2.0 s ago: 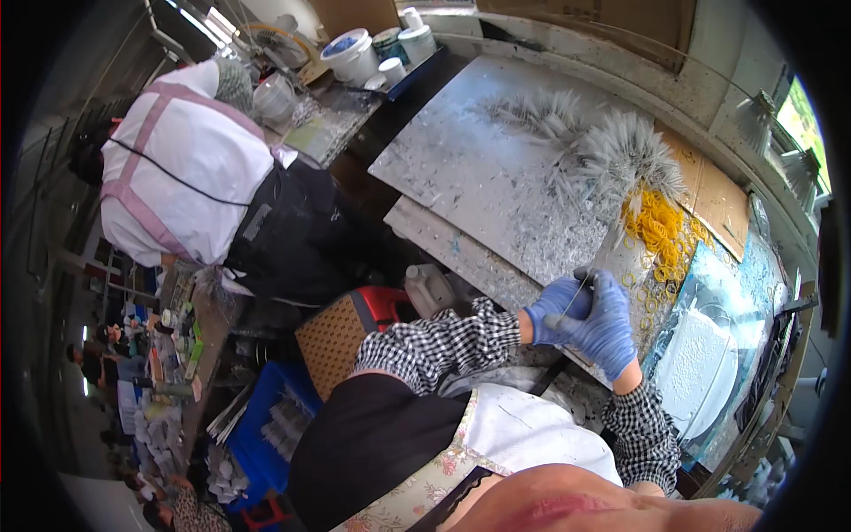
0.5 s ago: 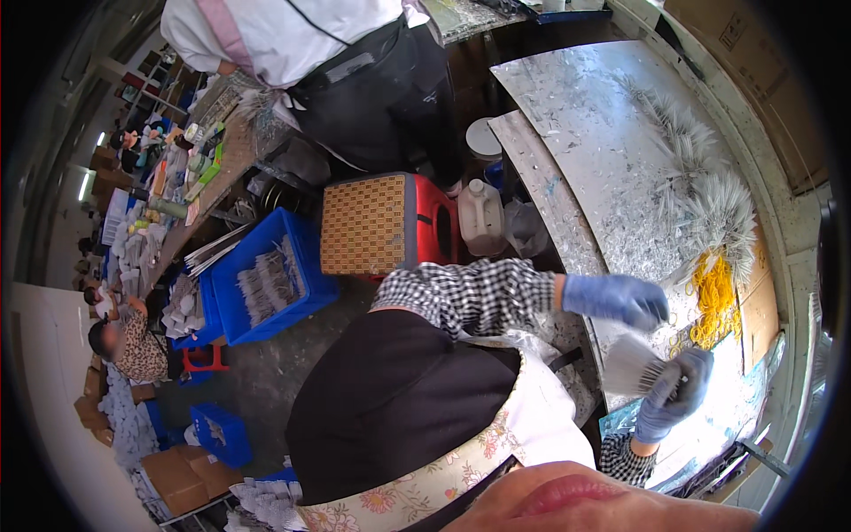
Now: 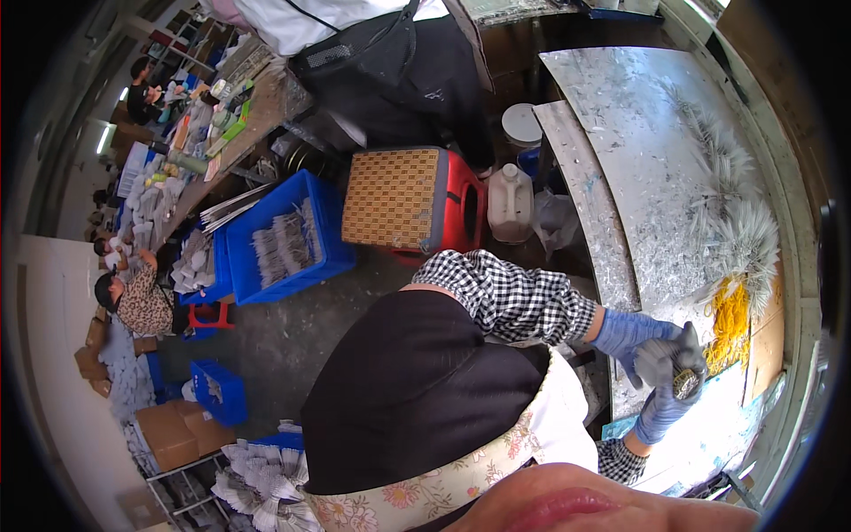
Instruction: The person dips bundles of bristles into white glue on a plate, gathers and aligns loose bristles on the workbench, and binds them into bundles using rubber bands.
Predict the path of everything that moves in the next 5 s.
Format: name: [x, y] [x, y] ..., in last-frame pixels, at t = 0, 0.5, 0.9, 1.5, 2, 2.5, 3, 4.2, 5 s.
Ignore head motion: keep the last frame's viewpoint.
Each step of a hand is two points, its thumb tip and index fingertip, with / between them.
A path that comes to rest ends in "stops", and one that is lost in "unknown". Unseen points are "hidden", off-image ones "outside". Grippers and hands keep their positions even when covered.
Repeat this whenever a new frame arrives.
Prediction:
banded bundle of grey bristles: [668, 370] [654, 360] [645, 354] [651, 356] [674, 470] [669, 450] [667, 440] hidden hidden
left hand: [654, 370]/[679, 337] [662, 375]/[672, 361] [678, 376]/[675, 374] [689, 370]/[683, 365] [674, 325]/[685, 321] [643, 310]/[664, 304] stops
right hand: [654, 366]/[686, 355] [646, 331]/[660, 321] [638, 336]/[671, 334] [638, 331]/[661, 328] [671, 438]/[679, 440] stops

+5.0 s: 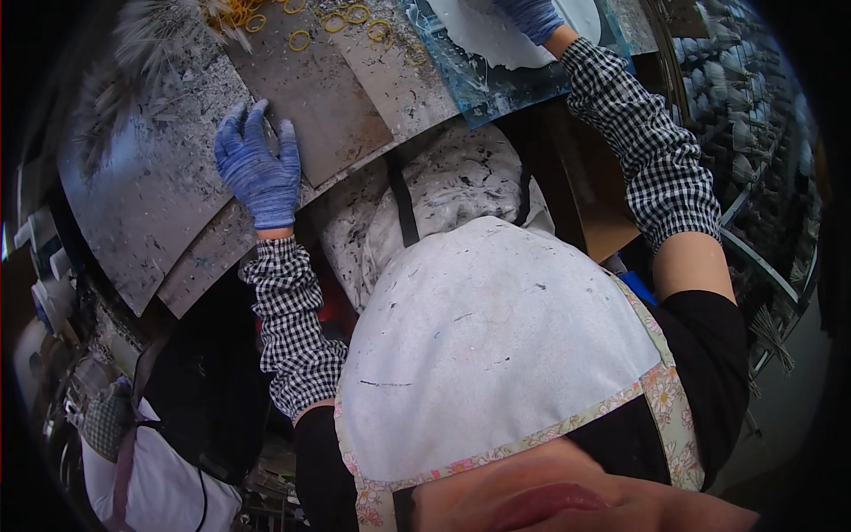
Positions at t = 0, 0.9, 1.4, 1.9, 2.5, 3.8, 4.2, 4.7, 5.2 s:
banded bundle of grey bristles: hidden [324, 122] [313, 130] [393, 75] [499, 28] hidden hidden hidden outside
left hand: [288, 123]/[265, 103] [349, 145]/[348, 92] [297, 142]/[307, 116] [387, 91]/[370, 45] outside outside [582, 10]/[541, 0] [579, 12]/[541, 6] [485, 10]/[475, 14]
right hand: outside [334, 155]/[276, 136] [418, 206]/[382, 205] [370, 115]/[315, 85] [482, 3]/outside [464, 23]/outside [468, 25]/outside [470, 29]/outside outside

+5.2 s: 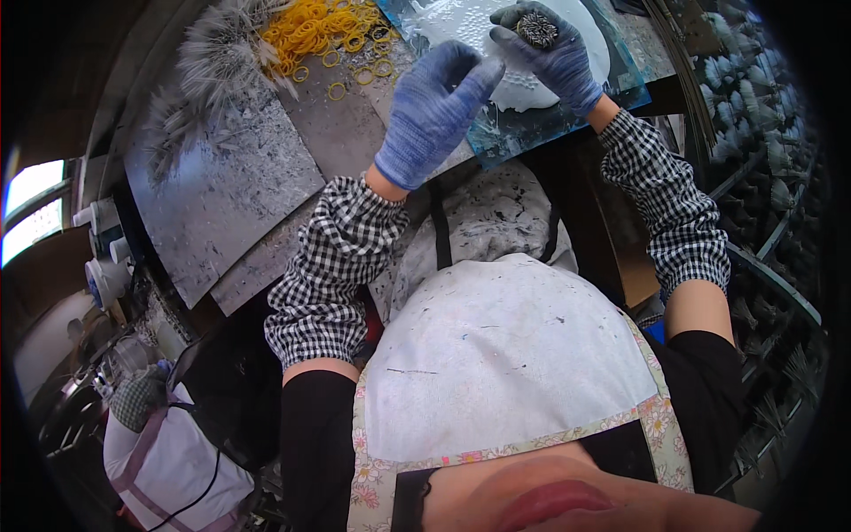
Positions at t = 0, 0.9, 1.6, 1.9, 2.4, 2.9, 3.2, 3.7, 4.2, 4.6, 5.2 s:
banded bundle of grey bristles: [527, 43] [346, 164] [364, 143] [415, 131] [422, 102] [414, 130] [434, 121] [431, 88] [429, 61] [428, 43] [278, 142]
left hand: [499, 63]/[494, 62] [400, 174]/[372, 151] [404, 168]/[365, 146] [384, 146]/[385, 108] [402, 98]/[371, 50] [388, 53]/[391, 46] [418, 28]/[424, 40] [505, 24]/outside [500, 39]/[496, 16] [382, 23]/[386, 6] [258, 161]/[267, 132]
right hand: [502, 37]/[508, 16] [448, 249]/[421, 243] [443, 242]/[416, 237] [449, 155]/[426, 115] [425, 112]/[445, 81] [441, 91]/[439, 73] [445, 85]/[446, 67] [499, 44]/[496, 34] [494, 51]/[501, 44] [528, 21]/[533, 1] [480, 129]/[471, 115]

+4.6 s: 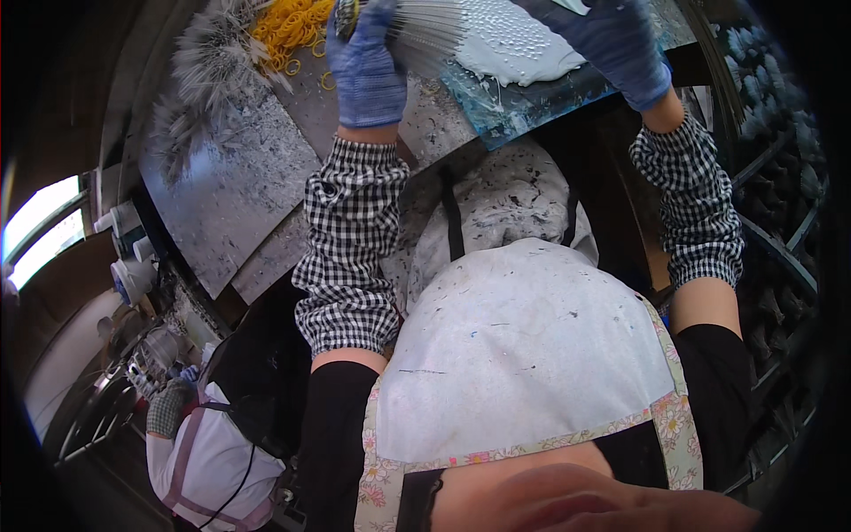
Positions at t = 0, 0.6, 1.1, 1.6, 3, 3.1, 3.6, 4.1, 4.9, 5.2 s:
banded bundle of grey bristles: [410, 29] [281, 138] [275, 147] [197, 205] [85, 123] [90, 73] hidden hidden hidden hidden
left hand: [376, 10]/outside [268, 156]/[274, 127] [266, 165]/[271, 136] [202, 169]/[212, 141] [119, 60]/[112, 69] [108, 59]/[104, 63] unknown
right hand: outside [487, 115]/[475, 100] [475, 139]/[467, 125] [262, 87]/[232, 84] unknown

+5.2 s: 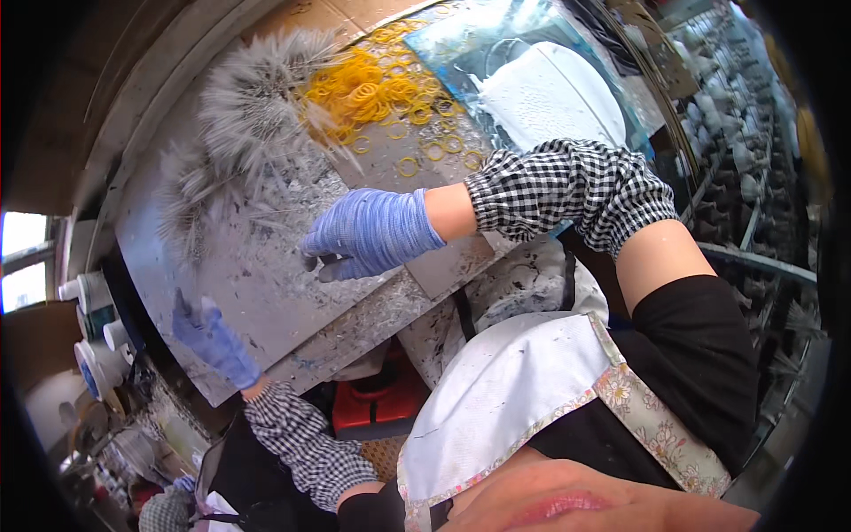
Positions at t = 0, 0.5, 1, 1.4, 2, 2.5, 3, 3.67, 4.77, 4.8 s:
bunch of loose grey bristles: [186, 213] [186, 213] [186, 213] [186, 213] [186, 213] [178, 215] [185, 222] [207, 269] [212, 260] [205, 265]
left hand: [210, 300]/[187, 285] [339, 230]/[380, 190] [366, 198]/[415, 159] [249, 334]/[278, 256] [326, 289]/[285, 268] [190, 248]/[170, 198] [198, 244]/[179, 202] [224, 280]/[189, 229] [237, 280]/[214, 236] [239, 283]/[218, 241]
right hand: [334, 286]/[326, 268] [447, 271]/[437, 257] [477, 236]/[460, 230] [552, 266]/[545, 264] [596, 279]/[602, 270] [206, 191]/[199, 175] [220, 204]/[210, 198] [240, 259]/[228, 253] [233, 227]/[210, 221] [214, 252]/[188, 236]

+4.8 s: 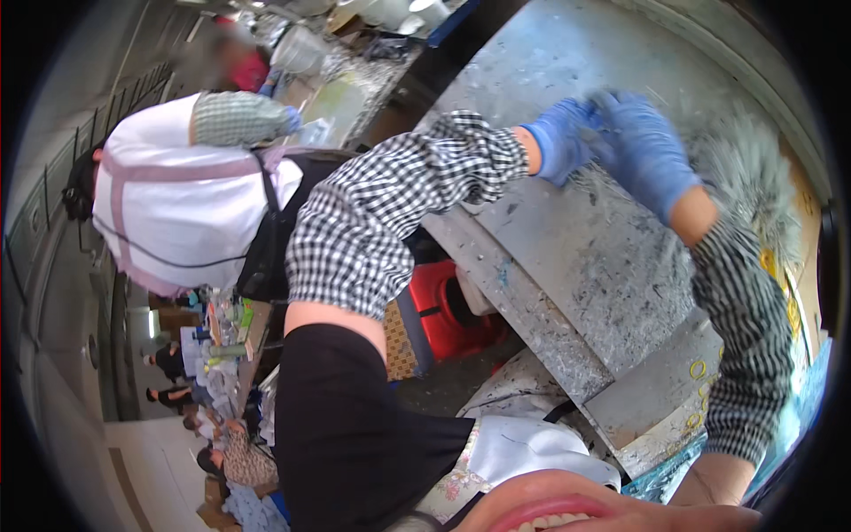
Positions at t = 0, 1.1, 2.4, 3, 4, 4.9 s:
bunch of loose grey bristles: [589, 149] [564, 171] [540, 122] [601, 184] [537, 189] [550, 233]
left hand: [554, 174]/[592, 140] [542, 180]/[578, 142] [549, 139]/[548, 113] [590, 182]/[597, 171] [512, 160]/[525, 155] [541, 221]/[568, 214]
right hand: [599, 154]/[601, 112] [639, 186]/[638, 138] [580, 155]/[589, 120] [602, 136]/[597, 141] [586, 242]/[576, 230] [588, 267]/[562, 250]

